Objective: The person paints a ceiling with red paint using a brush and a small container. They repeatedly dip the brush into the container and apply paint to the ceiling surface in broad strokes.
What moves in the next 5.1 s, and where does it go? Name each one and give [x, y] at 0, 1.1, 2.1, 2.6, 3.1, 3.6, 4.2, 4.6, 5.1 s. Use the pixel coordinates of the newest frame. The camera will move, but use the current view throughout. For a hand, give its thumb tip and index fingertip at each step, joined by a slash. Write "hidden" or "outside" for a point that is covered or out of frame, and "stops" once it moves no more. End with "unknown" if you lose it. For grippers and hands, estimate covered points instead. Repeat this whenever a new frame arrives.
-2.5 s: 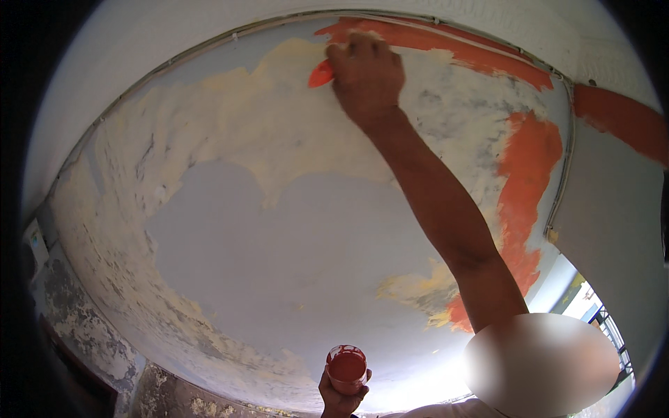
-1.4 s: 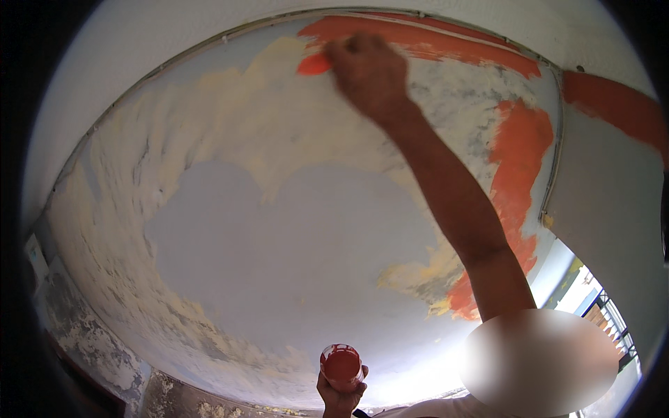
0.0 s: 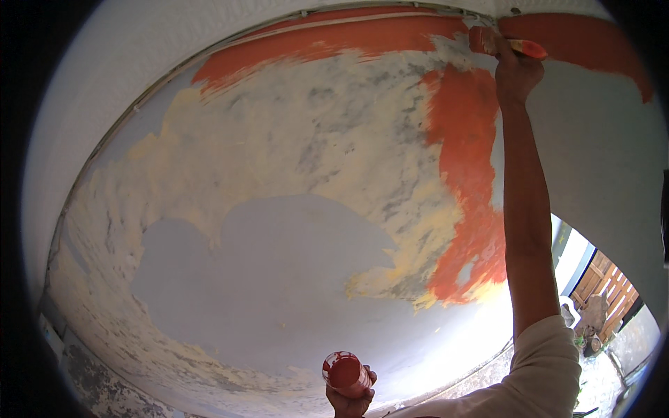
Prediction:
paintbrush with red-tipped handle: [500, 44] [360, 48] [321, 166] [332, 183] [454, 299] [499, 293] [487, 316] [467, 327] [454, 332]
small plastic paint container: [346, 374] [339, 377] [336, 397] [332, 382] [367, 364] [412, 341] [429, 346] [421, 348] [419, 348]
left hand: [330, 371]/[347, 362] [324, 377]/[339, 366] [314, 390]/[332, 379] [309, 378]/[337, 372] [346, 366]/[367, 350] [385, 336]/[411, 327] [387, 343]/[414, 330] [384, 345]/[412, 333] [382, 344]/[407, 332]
right hand: [497, 34]/[497, 34] [359, 40]/[363, 31] [334, 147]/[335, 141] [352, 175]/[352, 162] [466, 297]/[465, 295] [524, 286]/[519, 281] [514, 317]/[513, 305] [480, 340]/[486, 317] [463, 342]/[470, 322]

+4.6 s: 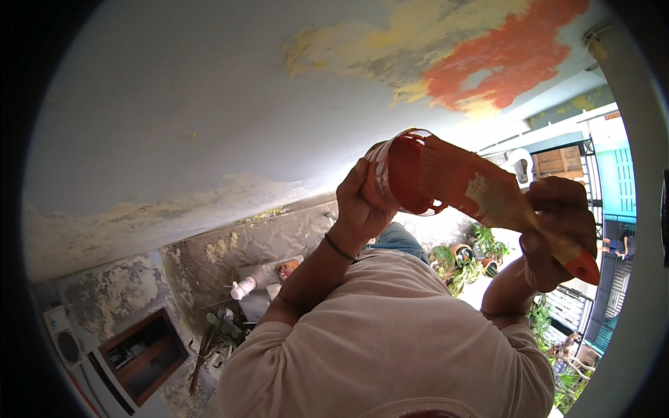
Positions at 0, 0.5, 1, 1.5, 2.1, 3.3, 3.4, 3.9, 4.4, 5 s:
paintbrush with red-tipped handle: [507, 205] [486, 202] [467, 194] [452, 188] [456, 193] [467, 131] [482, 114] hidden hidden hidden
small plastic paint container: [401, 172] [400, 175] [395, 176] [391, 175] [392, 179] [374, 140] [372, 132] [373, 140] [370, 145] [364, 143]
left hand: [347, 158]/[390, 144] [344, 159]/[385, 145] [348, 160]/[382, 143] [345, 161]/[378, 140] [346, 165]/[378, 142] [333, 134]/[367, 122] [331, 128]/[367, 115] [343, 130]/[380, 122] [344, 138]/[380, 128] [342, 136]/[375, 125]
right hand: [519, 238]/[547, 214] [492, 225]/[524, 210] [478, 215]/[494, 192] [458, 199]/[470, 180] [463, 200]/[474, 185] [508, 125]/[498, 133] [525, 112]/[501, 118] unknown

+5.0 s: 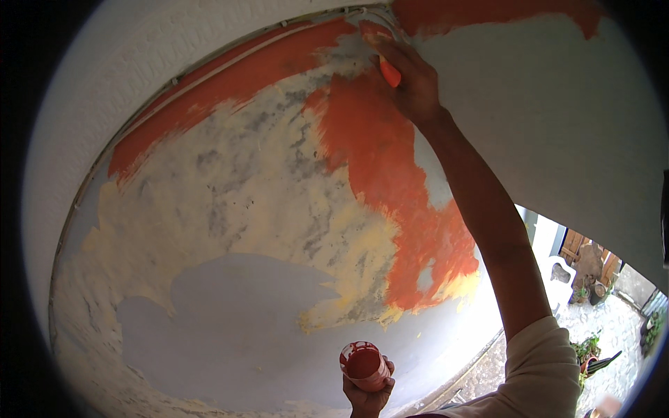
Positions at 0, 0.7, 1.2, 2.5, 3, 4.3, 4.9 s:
paintbrush with red-tipped handle: [383, 52] [348, 60] [345, 48] outside outside [321, 5] outside
right hand: [378, 62]/[373, 40] [361, 71]/[352, 53] [351, 55]/[335, 37] [375, 1]/outside outside outside outside

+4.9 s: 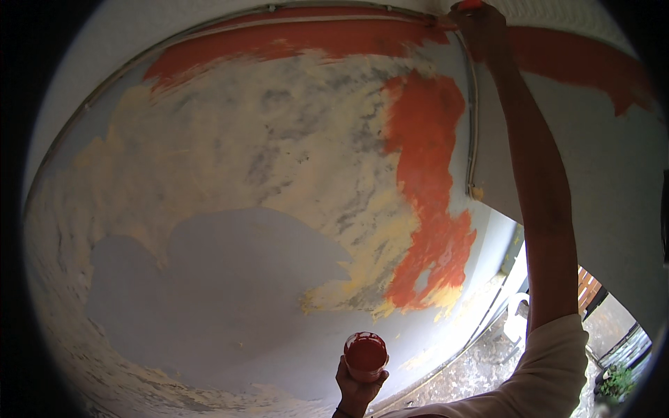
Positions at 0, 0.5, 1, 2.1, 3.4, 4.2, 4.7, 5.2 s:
paintbrush with red-tipped handle: [456, 15] [456, 14] [453, 16] [358, 18] [452, 29] [479, 41] [440, 54] [421, 67]
small plastic paint container: [366, 355] [359, 359] [358, 359] [360, 359] [350, 364] stops
left hand: [339, 356]/[363, 344] [334, 359]/[359, 346] [333, 359]/[358, 346] [334, 359]/[358, 346] [326, 364]/[352, 350] stops
right hand: [452, 9]/[458, 13] [457, 9]/[459, 14] [450, 12]/[453, 12] [381, 5]/[378, 9] [457, 24]/[453, 29] [477, 37]/[475, 37] [438, 57]/[441, 49] [428, 77]/[427, 68]

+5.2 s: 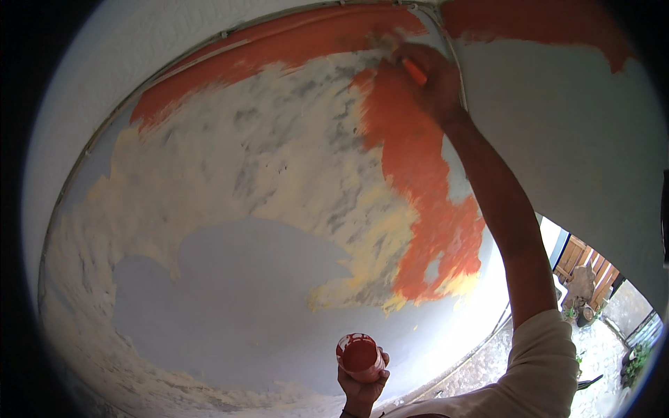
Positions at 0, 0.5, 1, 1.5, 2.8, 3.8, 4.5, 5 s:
paintbrush with red-tipped handle: [397, 52] [435, 35] [428, 40] [425, 32] [396, 30] [382, 20] outside [395, 21]
left hand: [336, 356]/[366, 342] [339, 356]/[363, 342] [342, 354]/[364, 341] [344, 353]/[368, 341] [342, 353]/[364, 342] [333, 357]/[354, 346] stops
right hand: [406, 61]/[402, 52] [434, 40]/[434, 29] [426, 42]/[423, 33] [421, 39]/[417, 26] [405, 38]/[401, 28] [389, 24]/[392, 19] outside/[396, 3] [403, 25]/[397, 15]

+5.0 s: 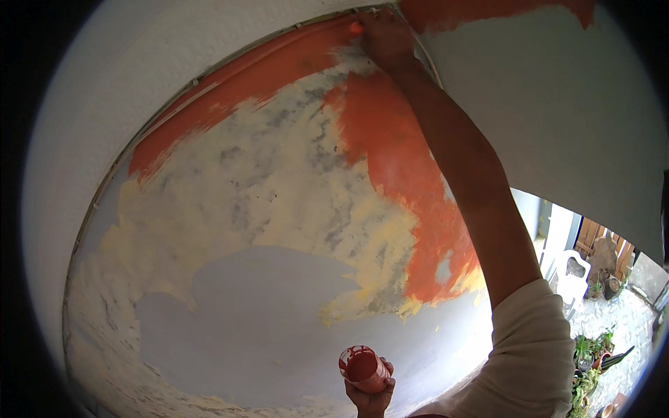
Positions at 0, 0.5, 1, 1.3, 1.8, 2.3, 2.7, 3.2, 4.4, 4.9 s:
paintbrush with red-tipped handle: [358, 26] [369, 41] [369, 52] [374, 57] [345, 61] [402, 47] [299, 54] [416, 3] [469, 291] [478, 345]
small plastic paint container: [364, 369] [377, 361] [380, 360] [374, 362] [380, 361] [377, 363] [376, 362] [374, 361] [371, 373] [379, 370]
left hand: [347, 370]/[365, 356] [357, 364]/[379, 348] [359, 362]/[381, 348] [355, 364]/[376, 350] [357, 363]/[382, 347] [356, 365]/[380, 350] [355, 364]/[380, 350] [354, 364]/[376, 348] [352, 370]/[376, 359] [371, 364]/[398, 356]
right hand: [367, 28]/[358, 19] [370, 52]/[358, 41] [374, 64]/[361, 56] [383, 72]/[373, 60] [360, 75]/[344, 68] [397, 59]/[394, 46] [290, 66]/[287, 49] outside [481, 287]/[481, 287] [497, 335]/[491, 340]

